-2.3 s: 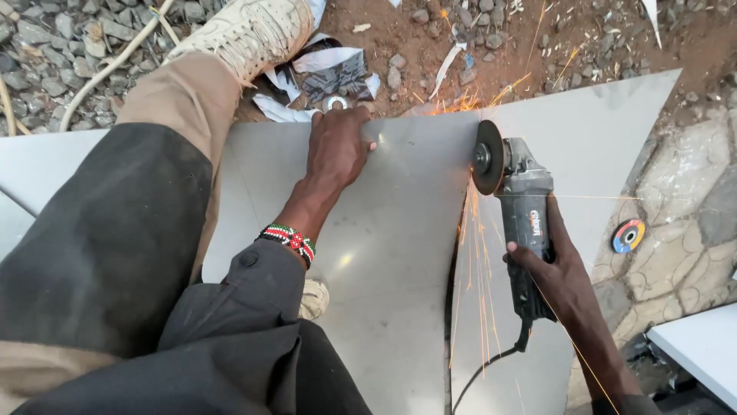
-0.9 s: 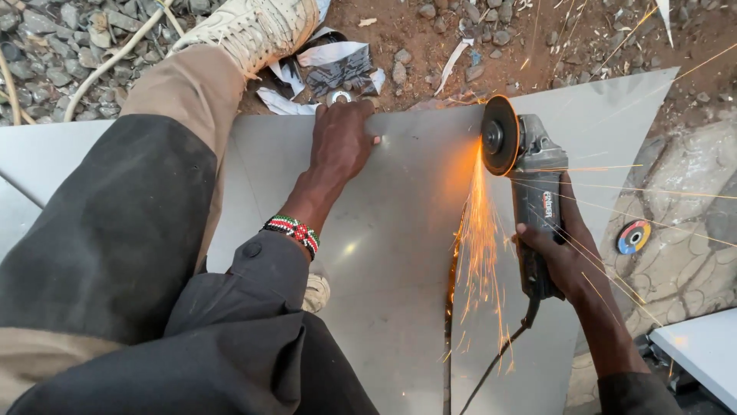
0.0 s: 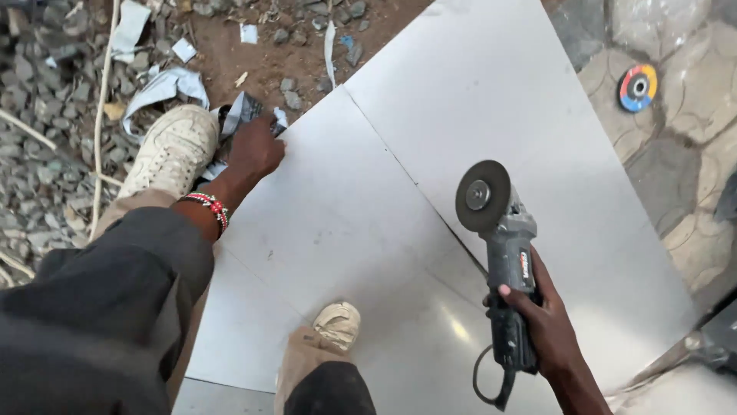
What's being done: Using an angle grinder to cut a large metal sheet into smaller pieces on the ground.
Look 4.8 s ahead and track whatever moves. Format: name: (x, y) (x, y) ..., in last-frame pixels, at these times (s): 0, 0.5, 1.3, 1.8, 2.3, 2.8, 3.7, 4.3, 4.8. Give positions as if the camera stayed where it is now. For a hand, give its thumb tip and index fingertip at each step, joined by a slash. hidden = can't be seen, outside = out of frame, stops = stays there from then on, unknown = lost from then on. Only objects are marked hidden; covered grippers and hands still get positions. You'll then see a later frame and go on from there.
grey and black angle grinder: (508, 265) (499, 331) (549, 341) (517, 271) (502, 262) (493, 268) (492, 262) (491, 261) (501, 247)
long rectangular metal sheet piece: (518, 161) (521, 179) (732, 258) (574, 151) (537, 161) (534, 157) (533, 152) (527, 155) (542, 152)
large grey metal sheet: (334, 271) (382, 332) stops
left hand: (285, 146)/(280, 124) (343, 46)/(319, 29) (346, 97)/(337, 98) (343, 106)/(314, 106) (337, 107)/(312, 104) (335, 107)/(309, 104) (334, 109)/(310, 105) (333, 108)/(305, 103) (336, 109)/(312, 103)
right hand: (501, 289)/(522, 244) (492, 350)/(518, 320) (551, 368)/(537, 339) (518, 275)/(531, 258) (502, 272)/(515, 253) (492, 276)/(505, 258) (488, 269)/(501, 247) (488, 270)/(498, 248) (495, 256)/(507, 231)

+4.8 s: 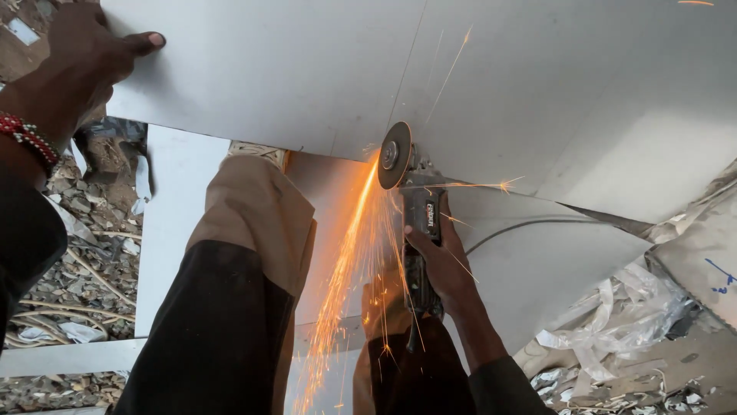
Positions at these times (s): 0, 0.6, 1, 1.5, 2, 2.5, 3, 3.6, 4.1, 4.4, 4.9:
grey and black angle grinder: (421, 210) (420, 215) (416, 219) (422, 206) (427, 192) (422, 203) (415, 216) (423, 190) (422, 177) (424, 175) (423, 182)
long rectangular metal sheet piece: (420, 75) (421, 73) (420, 65) (420, 62) (420, 61) (419, 60) (418, 60) (416, 54) (414, 44) stops
left hand: (164, 37)/(102, 38) (167, 37)/(115, 48) (169, 41)/(119, 46) (170, 47)/(116, 48) (170, 37)/(107, 39) (170, 43)/(113, 44) (168, 39)/(128, 44) (165, 37)/(109, 40) (147, 50)/(100, 33) (152, 44)/(99, 31) (166, 36)/(108, 39)
right hand: (408, 228)/(435, 182) (405, 231)/(436, 188) (405, 236)/(435, 198) (409, 225)/(435, 184) (412, 207)/(450, 166) (409, 221)/(432, 176) (404, 225)/(440, 189) (408, 208)/(442, 163) (408, 193)/(442, 151) (408, 193)/(451, 154) (405, 197)/(445, 156)

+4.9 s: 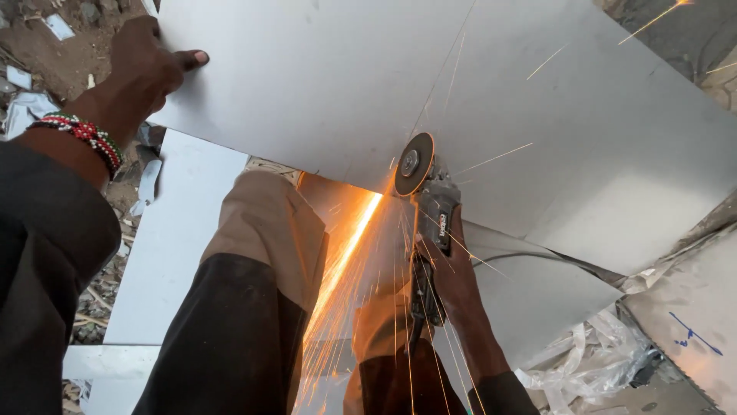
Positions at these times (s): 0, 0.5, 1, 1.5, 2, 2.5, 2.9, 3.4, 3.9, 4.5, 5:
grey and black angle grinder: (435, 220) (433, 222) (452, 211) (469, 239) (462, 245) (450, 240) (441, 234) (443, 231) (451, 217) (451, 210) (459, 196)
long rectangular metal sheet piece: (438, 98) (437, 98) (440, 99) (437, 112) (440, 121) (427, 122) (419, 117) (420, 116) (416, 121) (421, 115) (423, 115)
left hand: (209, 56)/(158, 53) (210, 61)/(160, 52) (194, 68)/(165, 51) (336, 152)/(334, 167) (320, 155)/(332, 161) (317, 149)/(329, 157) (312, 149)/(328, 158) (312, 152)/(329, 160) stops
right hand: (420, 232)/(456, 198) (418, 237)/(458, 205) (442, 225)/(476, 190) (444, 253)/(486, 215) (445, 259)/(483, 221) (425, 254)/(469, 217) (414, 248)/(457, 211) (412, 242)/(455, 205) (421, 227)/(465, 193) (430, 223)/(465, 195) (427, 207)/(472, 176)

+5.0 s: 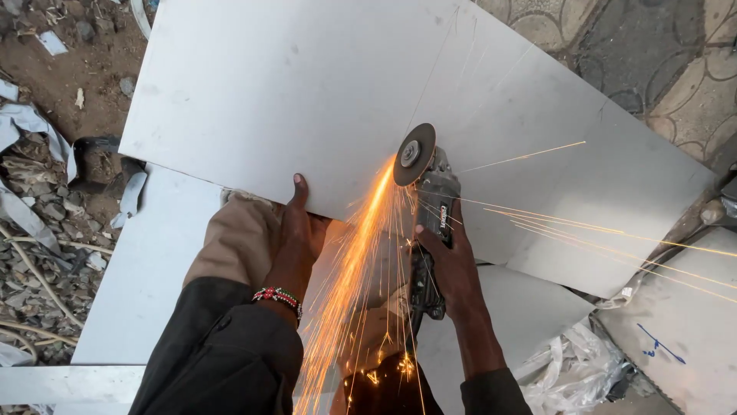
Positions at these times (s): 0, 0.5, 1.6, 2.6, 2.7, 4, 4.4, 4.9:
grey and black angle grinder: (435, 212) (432, 224) (444, 212) (451, 190) (451, 187) (455, 200) (457, 183) (461, 171)
left hand: (297, 172)/(316, 177) (297, 169)/(317, 176) (296, 180)/(315, 187) (292, 179)/(310, 187) (292, 181)/(310, 189) (296, 193)/(314, 200) stops
right hand: (406, 221)/(448, 194) (406, 231)/(451, 203) (423, 225)/(459, 197) (429, 200)/(468, 171) (431, 198)/(470, 170) (428, 212)/(467, 182) (436, 192)/(471, 164) (439, 182)/(477, 158)

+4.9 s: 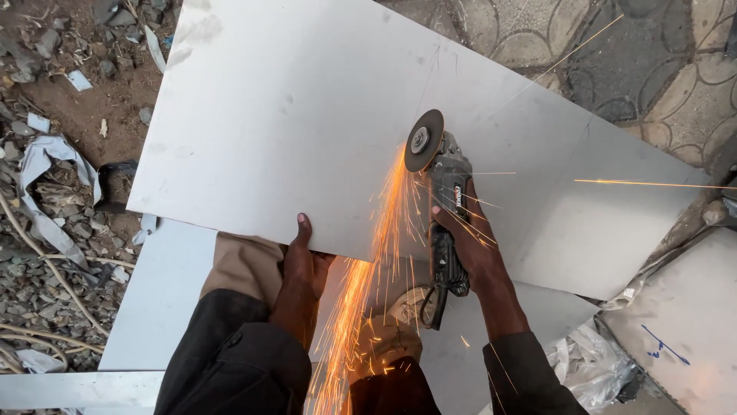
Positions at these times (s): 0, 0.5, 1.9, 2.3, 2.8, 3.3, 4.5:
grey and black angle grinder: (448, 193) (450, 185) (457, 179) (476, 182) (465, 194) (461, 180) (468, 145)
long rectangular metal sheet piece: (394, 159) (393, 161) (401, 155) (410, 141) (409, 163) stops
left hand: (301, 212)/(320, 217) (300, 213)/(318, 218) (299, 211)/(316, 224) (305, 208)/(318, 227) (311, 228)/(324, 241) stops
right hand: (427, 205)/(464, 179) (425, 190)/(463, 163) (434, 189)/(471, 163) (460, 195)/(492, 167) (450, 207)/(479, 178) (438, 191)/(463, 163) (443, 160)/(476, 136)

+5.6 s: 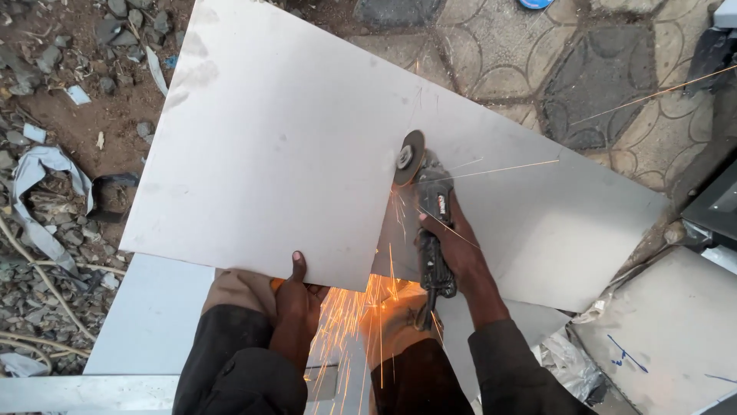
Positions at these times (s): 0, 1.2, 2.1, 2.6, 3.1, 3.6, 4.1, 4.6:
grey and black angle grinder: (434, 204) (446, 173) (451, 151) (454, 145) (457, 137) (459, 123) (436, 189) (442, 174)
left hand: (297, 249)/(312, 259) (297, 248)/(311, 257) (295, 254)/(292, 272) (294, 253)/(292, 268) (294, 254)/(293, 265) (295, 254)/(295, 262) (294, 253)/(291, 270) (295, 254)/(307, 258)
right hand: (406, 213)/(437, 186) (422, 180)/(456, 157) (441, 165)/(456, 134) (444, 165)/(456, 136) (446, 159)/(456, 132) (446, 145)/(457, 119) (430, 193)/(443, 164) (430, 187)/(448, 159)

